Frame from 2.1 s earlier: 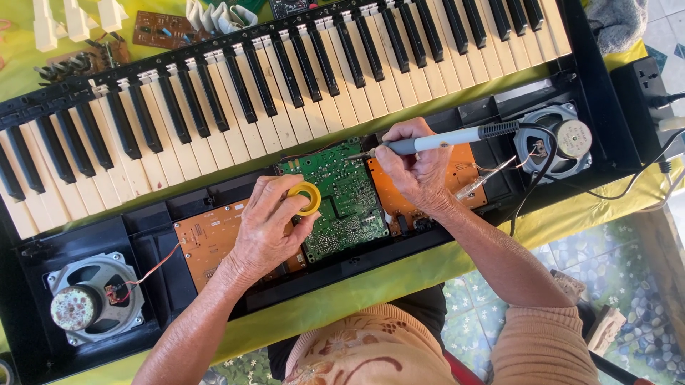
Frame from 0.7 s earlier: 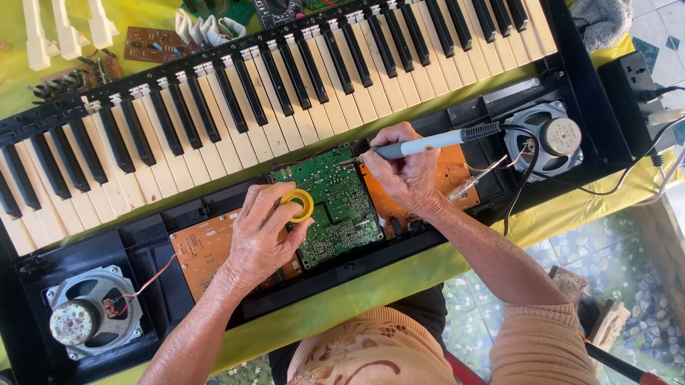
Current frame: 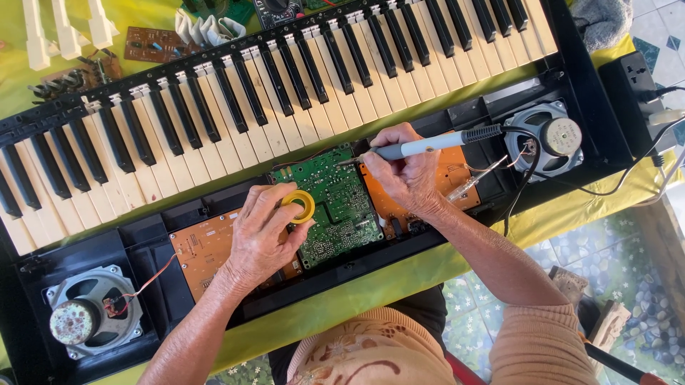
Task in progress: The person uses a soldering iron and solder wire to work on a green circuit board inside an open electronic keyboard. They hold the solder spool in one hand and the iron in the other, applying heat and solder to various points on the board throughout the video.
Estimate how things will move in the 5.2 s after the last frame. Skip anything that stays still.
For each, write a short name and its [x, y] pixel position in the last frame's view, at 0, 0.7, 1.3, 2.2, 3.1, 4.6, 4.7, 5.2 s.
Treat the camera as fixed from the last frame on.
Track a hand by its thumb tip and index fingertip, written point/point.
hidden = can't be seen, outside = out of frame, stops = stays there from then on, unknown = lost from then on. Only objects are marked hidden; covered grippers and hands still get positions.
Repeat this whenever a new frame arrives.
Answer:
grey and white soldering iron: [422, 144] [431, 137] [438, 150] [436, 153] [434, 150] [424, 156] stops
left hand: [310, 213]/[301, 212] [309, 213]/[302, 213] [315, 213]/[303, 211] [315, 212]/[303, 209] [303, 201]/[295, 202] [305, 209]/[298, 207] stops
right hand: [367, 150]/[373, 143] [386, 132]/[393, 127] [380, 151]/[387, 147] [378, 155]/[387, 150] [374, 151]/[381, 146] [368, 154]/[375, 149] stops

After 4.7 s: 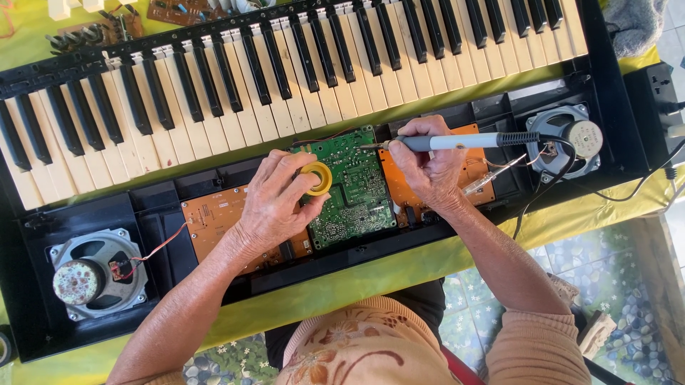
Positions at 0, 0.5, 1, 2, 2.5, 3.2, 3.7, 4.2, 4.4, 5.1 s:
grey and white soldering iron: [449, 142] [449, 142] [453, 143] [450, 141] [450, 141] [453, 137] [443, 139] [432, 152] stops
yellow solder wire spool: [315, 179] [314, 178] [316, 177] [314, 180] [314, 179] [311, 174] [303, 178] stops
left hand: [325, 187]/[316, 184] [324, 186]/[315, 184] [325, 186]/[316, 184] [323, 186]/[316, 185] [323, 186]/[315, 185] [320, 184]/[312, 184] [313, 182]/[305, 178] [309, 187]/[301, 175] stops
right hand: [392, 137]/[402, 132] [394, 138]/[403, 132] [392, 137]/[401, 134] [395, 136]/[403, 132] [393, 138]/[403, 134] [393, 132]/[401, 128] [384, 134]/[394, 128] [372, 149]/[384, 143] stops

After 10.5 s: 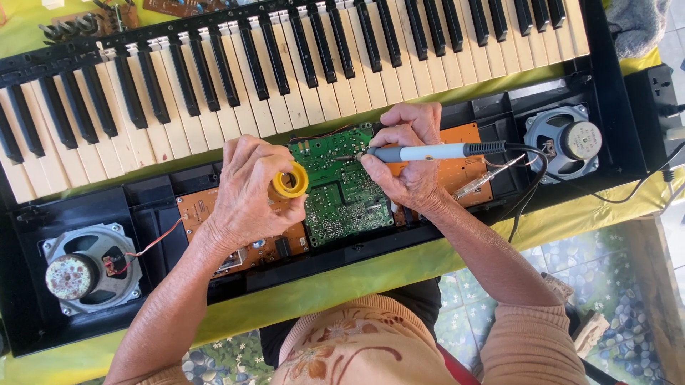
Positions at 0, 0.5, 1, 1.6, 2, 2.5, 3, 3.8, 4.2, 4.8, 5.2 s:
grey and white soldering iron: [421, 153] [416, 153] [412, 156] [411, 156] [409, 156] [421, 155] [423, 156] [442, 145] [478, 134] [457, 160] [451, 162]
yellow solder wire spool: [289, 180] [286, 178] [283, 180] [282, 177] [280, 180] [290, 177] [287, 174] [289, 170] [305, 168] [338, 161] [336, 162]
left hand: [296, 187]/[289, 172] [293, 185]/[287, 170] [292, 188]/[285, 167] [289, 187]/[284, 165] [290, 190]/[285, 169] [294, 186]/[288, 168] [295, 179]/[291, 165] [296, 175]/[292, 176] [312, 178]/[310, 175] [336, 173]/[340, 155] [338, 173]/[341, 159]
right hand: [362, 156]/[371, 147] [357, 153]/[368, 144] [354, 155]/[364, 146] [353, 156]/[365, 147] [354, 162]/[363, 151] [358, 157]/[369, 145] [366, 151]/[376, 141] [382, 135]/[394, 131] [421, 119]/[433, 115] [402, 146]/[413, 139] [397, 147]/[409, 139]

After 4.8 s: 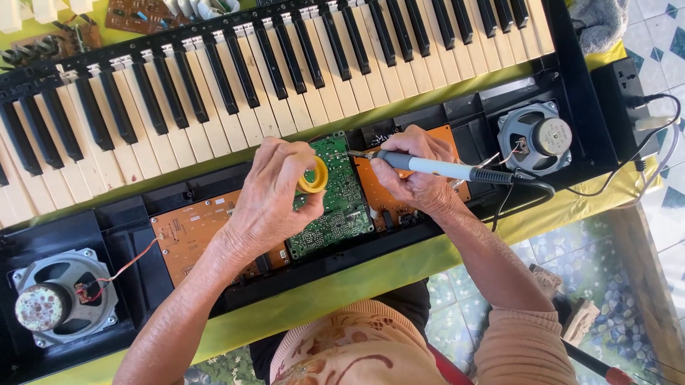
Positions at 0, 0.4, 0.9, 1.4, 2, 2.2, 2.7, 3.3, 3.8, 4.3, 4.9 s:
left hand: [311, 185]/[312, 169] [313, 185]/[313, 172] [313, 186]/[316, 171] [312, 185]/[314, 175] [314, 185]/[314, 180] stops

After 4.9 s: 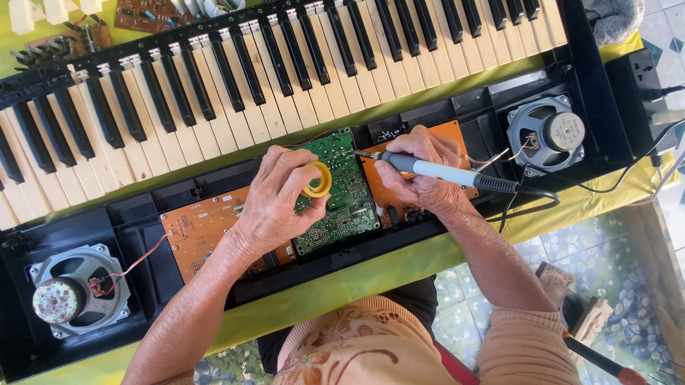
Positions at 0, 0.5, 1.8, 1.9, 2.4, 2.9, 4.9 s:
grey and white soldering iron: [433, 170] [434, 171] [473, 47] [450, 37] [417, 41] [427, 50] hidden
yellow solder wire spool: [315, 180] [315, 183] [299, 174] [294, 173] [292, 169] [299, 171] [296, 164]
left hand: [320, 185]/[321, 178] [322, 188]/[323, 180] [307, 176]/[301, 168] [306, 176]/[300, 167] [311, 176]/[298, 165] [311, 177]/[296, 169] [310, 167]/[298, 165]
right hand: [380, 155]/[388, 148] [379, 157]/[389, 152] [425, 27]/[418, 18] [408, 23]/[399, 18] [393, 26]/[402, 42] [383, 35]/[390, 40] unknown

